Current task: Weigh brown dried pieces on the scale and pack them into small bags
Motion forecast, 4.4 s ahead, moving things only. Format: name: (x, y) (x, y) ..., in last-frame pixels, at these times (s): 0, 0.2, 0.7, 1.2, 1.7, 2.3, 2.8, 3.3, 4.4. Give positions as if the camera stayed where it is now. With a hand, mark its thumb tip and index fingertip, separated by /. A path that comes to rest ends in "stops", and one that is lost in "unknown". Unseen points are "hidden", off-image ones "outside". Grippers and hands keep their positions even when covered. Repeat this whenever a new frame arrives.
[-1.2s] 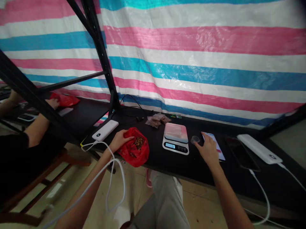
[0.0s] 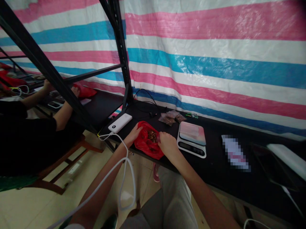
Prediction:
small clear plastic cup: (159, 137) (159, 138) (157, 137) (157, 137) (158, 138) (162, 134) (207, 143) (218, 136) (206, 119)
small clear zip bag: (191, 131) (191, 131) (191, 131) (191, 131) (191, 131) (191, 131) (191, 131) (196, 131) (195, 125)
right hand: (160, 140)/(160, 137) (162, 138)/(159, 139) (157, 142)/(157, 136) (156, 141)/(156, 134) (157, 141)/(158, 134) (161, 137)/(164, 130) (203, 144)/(211, 140) (215, 138)/(220, 133) (209, 124)/(198, 118)

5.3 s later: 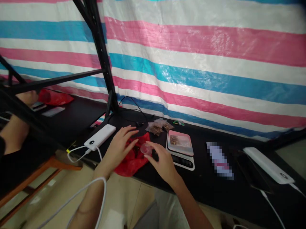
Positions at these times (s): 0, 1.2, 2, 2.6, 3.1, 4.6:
red plastic bag of dried pieces: (133, 158) (134, 156) (136, 157) (137, 156) (133, 145) (132, 152)
small clear plastic cup: (146, 149) (143, 147) (145, 147) (147, 148) (160, 148) (200, 137)
left hand: (137, 143)/(140, 133) (135, 135)/(134, 143) (140, 143)/(142, 136) (137, 137)/(141, 135) (134, 130)/(139, 128) (193, 143)/(193, 135)
right hand: (147, 155)/(147, 143) (146, 149)/(143, 145) (145, 151)/(143, 142) (144, 151)/(144, 143) (159, 154)/(160, 142) (201, 142)/(198, 131)

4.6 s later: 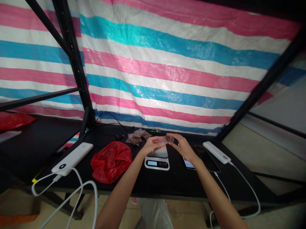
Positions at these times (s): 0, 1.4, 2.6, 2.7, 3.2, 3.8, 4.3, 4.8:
red plastic bag of dried pieces: (111, 162) (111, 162) (119, 164) (119, 166) (121, 167) (118, 167) stops
small clear plastic cup: (169, 139) (154, 163) (127, 156) (128, 157) (130, 163) (128, 162) stops
left hand: (164, 144)/(165, 138) (133, 155)/(140, 138) (122, 156)/(126, 144) (122, 154)/(125, 143) (123, 147)/(120, 152) (122, 144)/(122, 149) (122, 145)/(122, 148) (118, 146)/(119, 149)
right hand: (170, 142)/(167, 134) (155, 168)/(153, 157) (128, 159)/(126, 152) (128, 159)/(126, 152) (132, 166)/(128, 161) (127, 166)/(126, 158) (126, 166)/(126, 158) (124, 167)/(124, 159)

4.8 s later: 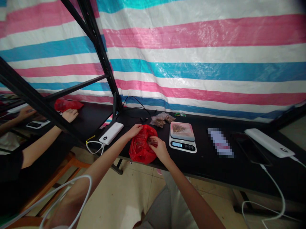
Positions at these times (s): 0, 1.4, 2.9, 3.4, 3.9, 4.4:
red plastic bag of dried pieces: (143, 144) (137, 136) stops
small clear plastic cup: (152, 141) (204, 132) (193, 122) (210, 126) (201, 123) (191, 119)
small clear zip bag: (181, 129) (184, 129) (190, 129) (195, 132) (189, 127) (184, 123)
left hand: (143, 127)/(144, 130) (190, 134)/(189, 124) (196, 136)/(193, 126) (204, 141)/(199, 126) (198, 133)/(195, 122) (192, 128)/(189, 122)
right hand: (150, 145)/(149, 138) (204, 135)/(203, 128) (194, 124)/(191, 116) (209, 128)/(209, 120) (201, 126)/(197, 118) (193, 120)/(187, 117)

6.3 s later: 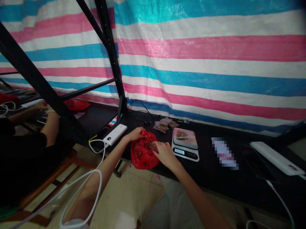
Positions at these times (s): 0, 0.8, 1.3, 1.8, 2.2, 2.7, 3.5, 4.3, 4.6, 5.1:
red plastic bag of dried pieces: (144, 150) (146, 151) (144, 149) (139, 141) stops
small clear plastic cup: (153, 147) (154, 146) (154, 145) (164, 146) (204, 140) (205, 136) (198, 128) (163, 138) (144, 138) (141, 149)
small clear zip bag: (183, 135) (183, 135) (183, 135) (183, 135) (186, 134) (189, 133) (187, 135) (182, 137) stops
left hand: (146, 136)/(144, 135) (146, 133)/(147, 132) (145, 132)/(146, 130) (142, 130)/(142, 121) (189, 139)/(186, 128) (196, 138)/(196, 129) (194, 135)/(195, 130) (133, 139)/(133, 137) (128, 144)/(127, 144) (130, 132)/(130, 132)
right hand: (154, 151)/(152, 144) (155, 149)/(152, 144) (152, 149)/(151, 142) (163, 151)/(164, 142) (200, 145)/(202, 137) (205, 139)/(203, 131) (205, 131)/(194, 125) (165, 143)/(162, 134) (144, 143)/(141, 136) (141, 154)/(138, 145)

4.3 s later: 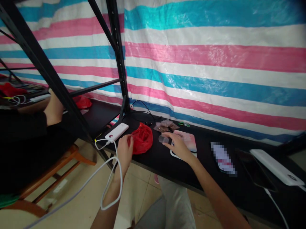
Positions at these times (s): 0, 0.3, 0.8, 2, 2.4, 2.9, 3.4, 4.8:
red plastic bag of dried pieces: (142, 139) (142, 139) (140, 139) (141, 138) (144, 141) (146, 145) (146, 145) (150, 145)
small clear plastic cup: (163, 139) (145, 138) (141, 148) (158, 132) (152, 139) (154, 144) stops
left hand: (134, 137)/(134, 136) (129, 142)/(127, 143) (131, 131)/(131, 131) (134, 141)/(133, 135) (134, 143)/(136, 138) (135, 141)/(136, 140) (142, 142)/(137, 138) (151, 141)/(149, 138)
right hand: (164, 143)/(162, 135) (144, 143)/(142, 135) (140, 153)/(139, 144) (157, 135)/(156, 130) (152, 140)/(150, 135) (154, 149)/(154, 142) (158, 148)/(156, 145) (154, 148)/(153, 142)

